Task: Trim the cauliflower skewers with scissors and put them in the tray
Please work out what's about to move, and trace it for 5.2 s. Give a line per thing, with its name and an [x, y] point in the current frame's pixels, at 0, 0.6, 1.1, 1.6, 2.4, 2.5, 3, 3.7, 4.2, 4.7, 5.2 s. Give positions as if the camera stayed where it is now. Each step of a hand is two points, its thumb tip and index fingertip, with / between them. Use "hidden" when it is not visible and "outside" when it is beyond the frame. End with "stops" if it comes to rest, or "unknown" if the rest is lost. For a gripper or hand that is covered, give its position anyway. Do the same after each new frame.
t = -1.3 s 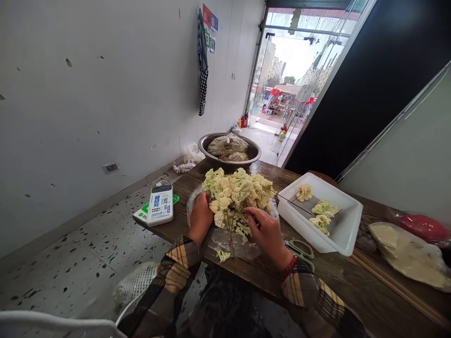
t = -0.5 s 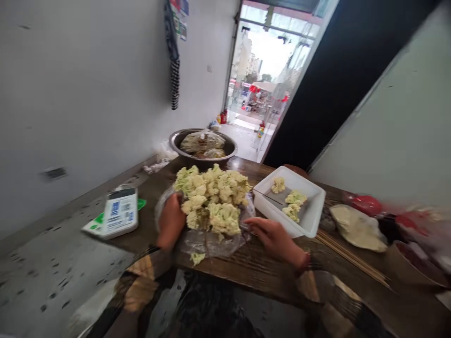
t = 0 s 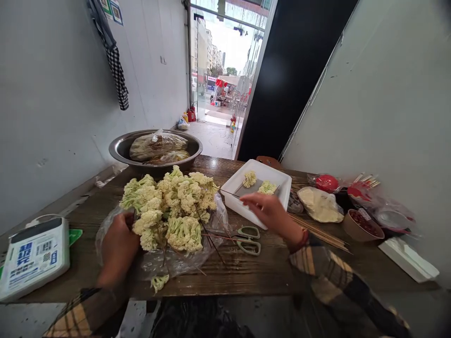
cauliflower skewer: [249, 178] [248, 181] [216, 170] [169, 214] hidden hidden hidden hidden hidden hidden hidden
cauliflower skewer: [263, 205] [263, 205] [263, 205] [263, 205] [263, 205] [263, 205] [265, 203] [281, 161] [255, 185] [189, 205] hidden
right hand: [246, 203]/[238, 201] [241, 181]/[241, 179] [228, 199]/[225, 193] [180, 239]/[171, 239] [272, 187]/[272, 185] [272, 188]/[272, 184] [271, 200]/[259, 199] [275, 168]/[272, 161] [256, 188]/[240, 190] [214, 220]/[215, 211] [265, 184]/[263, 185]

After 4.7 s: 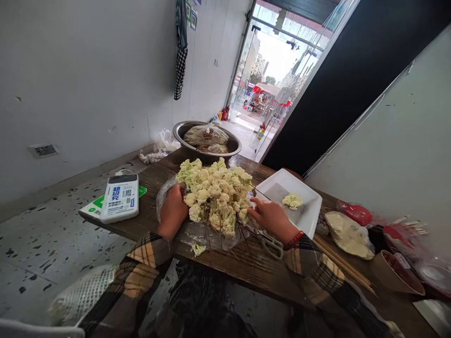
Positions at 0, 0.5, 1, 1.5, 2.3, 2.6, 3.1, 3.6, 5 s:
cauliflower skewer: [292, 201] [294, 200] [291, 196] [306, 176] [245, 195] [250, 202] [256, 208] stops
white plastic tray: [288, 204] [288, 204] [288, 204] [288, 204] [288, 204] [288, 204] [291, 198] [332, 172] [309, 194]
right hand: [249, 211]/[250, 203] [299, 194]/[296, 194] [288, 198]/[289, 195] [314, 199]/[312, 196] [245, 215]/[241, 210] [257, 220]/[253, 210] [288, 226]/[290, 219] [329, 219]/[324, 221] [320, 207]/[312, 201]

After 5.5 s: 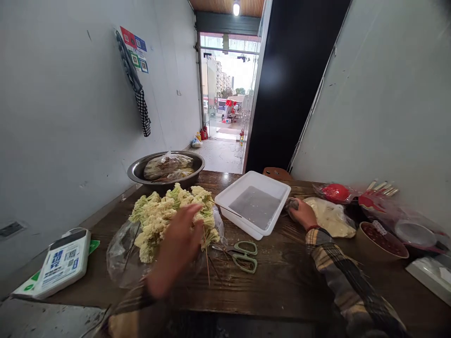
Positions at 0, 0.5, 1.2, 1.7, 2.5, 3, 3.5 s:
white plastic tray: [253, 203] [252, 212] [251, 211] [253, 212] stops
gray-brown cleaning cloth: [292, 206] [265, 183] [236, 214] [254, 198] [244, 209] [239, 212] [241, 190]
left hand: [200, 220]/[203, 206] [273, 260]/[265, 251] [263, 254]/[261, 256] [262, 253]/[260, 255] [259, 254]/[258, 255] [260, 255]/[257, 257] [258, 257]/[256, 257]
right hand: [291, 206]/[291, 200] [262, 188]/[262, 175] [240, 236]/[227, 233] [255, 204]/[254, 199] [244, 205]/[244, 200] [238, 219]/[236, 215] [242, 190]/[236, 184]

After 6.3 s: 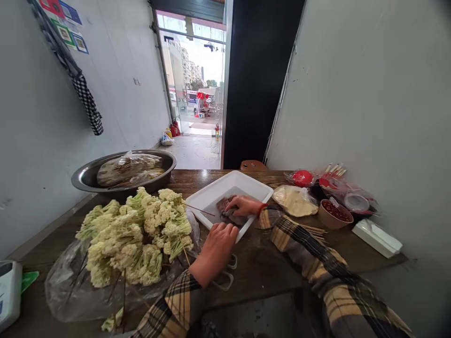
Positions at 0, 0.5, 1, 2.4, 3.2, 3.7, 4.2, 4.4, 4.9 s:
white plastic tray: [228, 204] [240, 203] [237, 208] stops
gray-brown cleaning cloth: [230, 208] [289, 203] [287, 215] stops
cauliflower skewer: hidden hidden hidden hidden hidden [166, 212] [199, 217] [208, 211] [237, 181]
left hand: [235, 237]/[235, 239] [242, 247]/[239, 236] [215, 288]/[216, 261] [78, 264]/[83, 270] unknown
right hand: [229, 210]/[226, 205] [285, 203]/[283, 187] unknown

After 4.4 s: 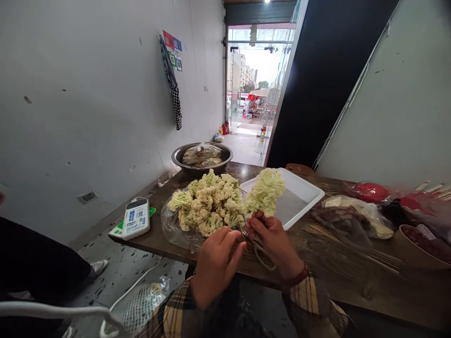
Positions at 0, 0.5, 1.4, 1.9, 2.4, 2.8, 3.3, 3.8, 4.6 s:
cauliflower skewer: [265, 192] [290, 174] [276, 187] stops
cauliflower skewer: [180, 200] [180, 200] [180, 200] [180, 200] [180, 200] [180, 205] [162, 200] [208, 195] [231, 199]
left hand: [241, 244]/[242, 240] [243, 267]/[246, 266] [239, 269]/[240, 271] [245, 290]/[244, 288] [162, 248]/[170, 257] [180, 211]/[186, 219] [176, 222]/[179, 228] [210, 237]/[208, 251] [227, 239]/[221, 255]
right hand: [251, 218]/[249, 228] [283, 189]/[289, 198] [276, 184]/[278, 184] [265, 200]/[261, 200] [259, 191]/[259, 187] [227, 224]/[225, 219] [227, 242]/[222, 239] [208, 232]/[201, 231] [223, 231]/[216, 233]

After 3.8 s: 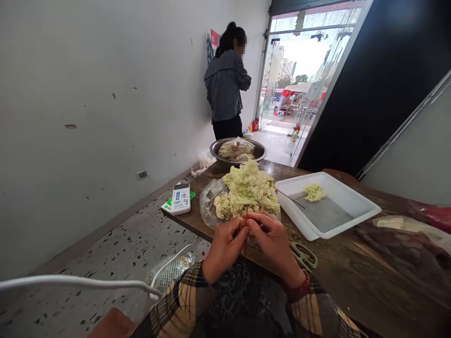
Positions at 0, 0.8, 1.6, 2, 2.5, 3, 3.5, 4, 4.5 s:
cauliflower skewer: [247, 186] [268, 193] [254, 219] [257, 225] [258, 222] [239, 209] [239, 209] [238, 208] [232, 197]
green-handled scissors: [300, 253] [300, 253] [300, 253] [300, 253] [300, 253] [293, 254] [297, 255] [305, 263] [348, 283]
left hand: [251, 226]/[248, 238] [268, 232]/[260, 246] [231, 203]/[241, 206] [240, 225]/[252, 220] [244, 222]/[250, 211] [227, 210]/[232, 197] [235, 217]/[230, 196] [235, 217]/[230, 197] [232, 206]/[226, 188]
right hand: [249, 221]/[242, 219] [264, 223]/[256, 224] [283, 231]/[274, 231] [284, 226]/[276, 226] [282, 221]/[276, 219] [295, 254]/[288, 244] [304, 261]/[297, 246] [315, 270]/[306, 251] [355, 296]/[343, 268]

